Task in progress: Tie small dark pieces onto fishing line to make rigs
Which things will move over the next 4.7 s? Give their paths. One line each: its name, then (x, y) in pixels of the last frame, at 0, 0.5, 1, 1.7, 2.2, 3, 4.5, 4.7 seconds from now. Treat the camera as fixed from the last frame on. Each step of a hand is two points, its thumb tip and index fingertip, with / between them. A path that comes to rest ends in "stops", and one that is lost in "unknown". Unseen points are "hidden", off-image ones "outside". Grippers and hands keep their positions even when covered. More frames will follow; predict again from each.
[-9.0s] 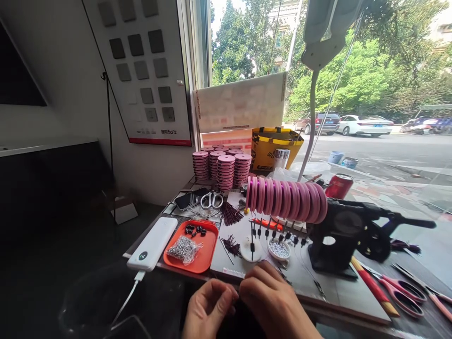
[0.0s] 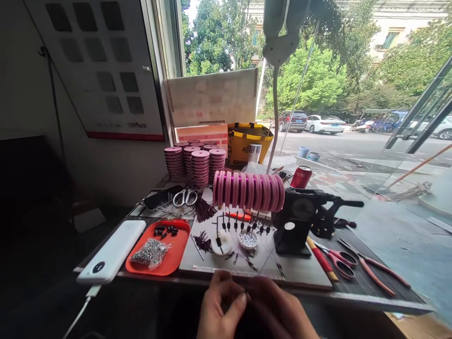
small dark rig piece: (246, 293) (242, 280) (238, 268) (256, 294) (260, 297) (236, 274) (240, 276) (242, 277)
fishing line with black sinker: (219, 242) (238, 237) (235, 238) (230, 239) (235, 239) (222, 232) (222, 233) (226, 235)
left hand: (250, 293)/(248, 303) (246, 279)/(242, 295) (233, 287)/(246, 282) (257, 298)/(250, 296) (262, 297)/(258, 302) (241, 271)/(240, 288) (233, 282)/(242, 283) (237, 287)/(248, 286)
right hand: (256, 300)/(249, 291) (237, 274)/(240, 286) (233, 254)/(235, 262) (269, 310)/(263, 318) (268, 309)/(267, 324) (234, 272)/(235, 276) (230, 266)/(228, 269) (233, 267)/(233, 270)

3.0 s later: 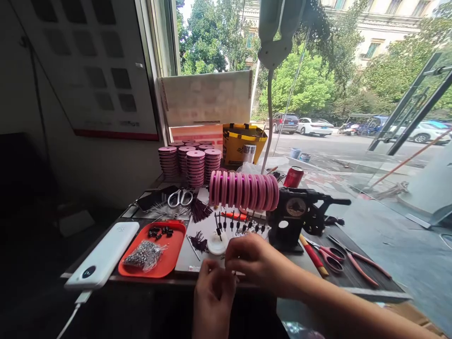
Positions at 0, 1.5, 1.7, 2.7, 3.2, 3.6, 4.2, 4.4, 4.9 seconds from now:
small dark rig piece: (233, 274) (236, 276) (238, 277) (250, 280) (238, 266) (243, 275) (248, 282) (247, 280) (243, 274)
fishing line with black sinker: (219, 233) (219, 233) (222, 235) (241, 234) (235, 237) (237, 236) stops
left hand: (238, 271)/(237, 288) (230, 282)/(239, 282) (234, 287)/(245, 286) (249, 283)/(246, 282) (233, 270)/(242, 274) (240, 276)/(243, 283) (245, 287)/(242, 282) (251, 281)/(245, 288) (239, 281)/(244, 285)
right hand: (231, 272)/(232, 276) (227, 266)/(225, 269) (230, 267)/(230, 270) (260, 306)/(257, 314) (233, 252)/(240, 259) (243, 268)/(243, 273) (254, 308)/(253, 313) (247, 295)/(246, 309) (240, 277)/(240, 282)

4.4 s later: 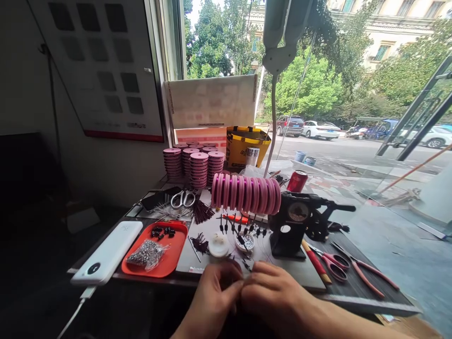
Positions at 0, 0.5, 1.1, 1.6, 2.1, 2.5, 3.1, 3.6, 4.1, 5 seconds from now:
small dark rig piece: (247, 283) (243, 277) (238, 274) (245, 286) (239, 277) (244, 288) hidden hidden hidden (245, 294)
left hand: (251, 284)/(245, 290) (239, 283)/(244, 287) (233, 280)/(242, 282) (240, 288)/(238, 284) (232, 291)/(245, 287) (238, 291)/(237, 286) (237, 292)/(248, 294) (247, 297)/(241, 300) (239, 295)/(243, 297) (241, 296)/(239, 286)
right hand: (247, 298)/(245, 311) (240, 280)/(239, 284) (232, 265)/(238, 273) (248, 311)/(247, 313) (225, 260)/(235, 267) (247, 320)/(246, 317) (228, 274)/(231, 275) (238, 310)/(239, 323) (237, 290)/(237, 298) (246, 323)/(242, 319)

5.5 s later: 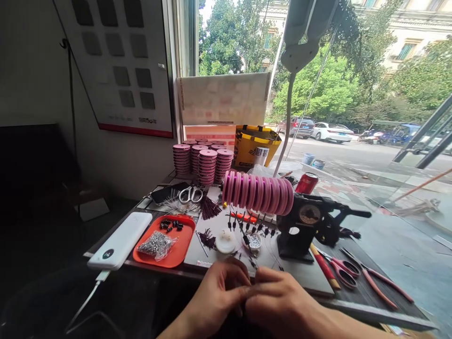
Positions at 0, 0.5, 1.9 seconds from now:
left hand: (263, 297)/(253, 298) (251, 278)/(252, 292) (265, 303)/(257, 303)
right hand: (248, 307)/(253, 325) (239, 270)/(244, 273) (280, 324)/(269, 329)

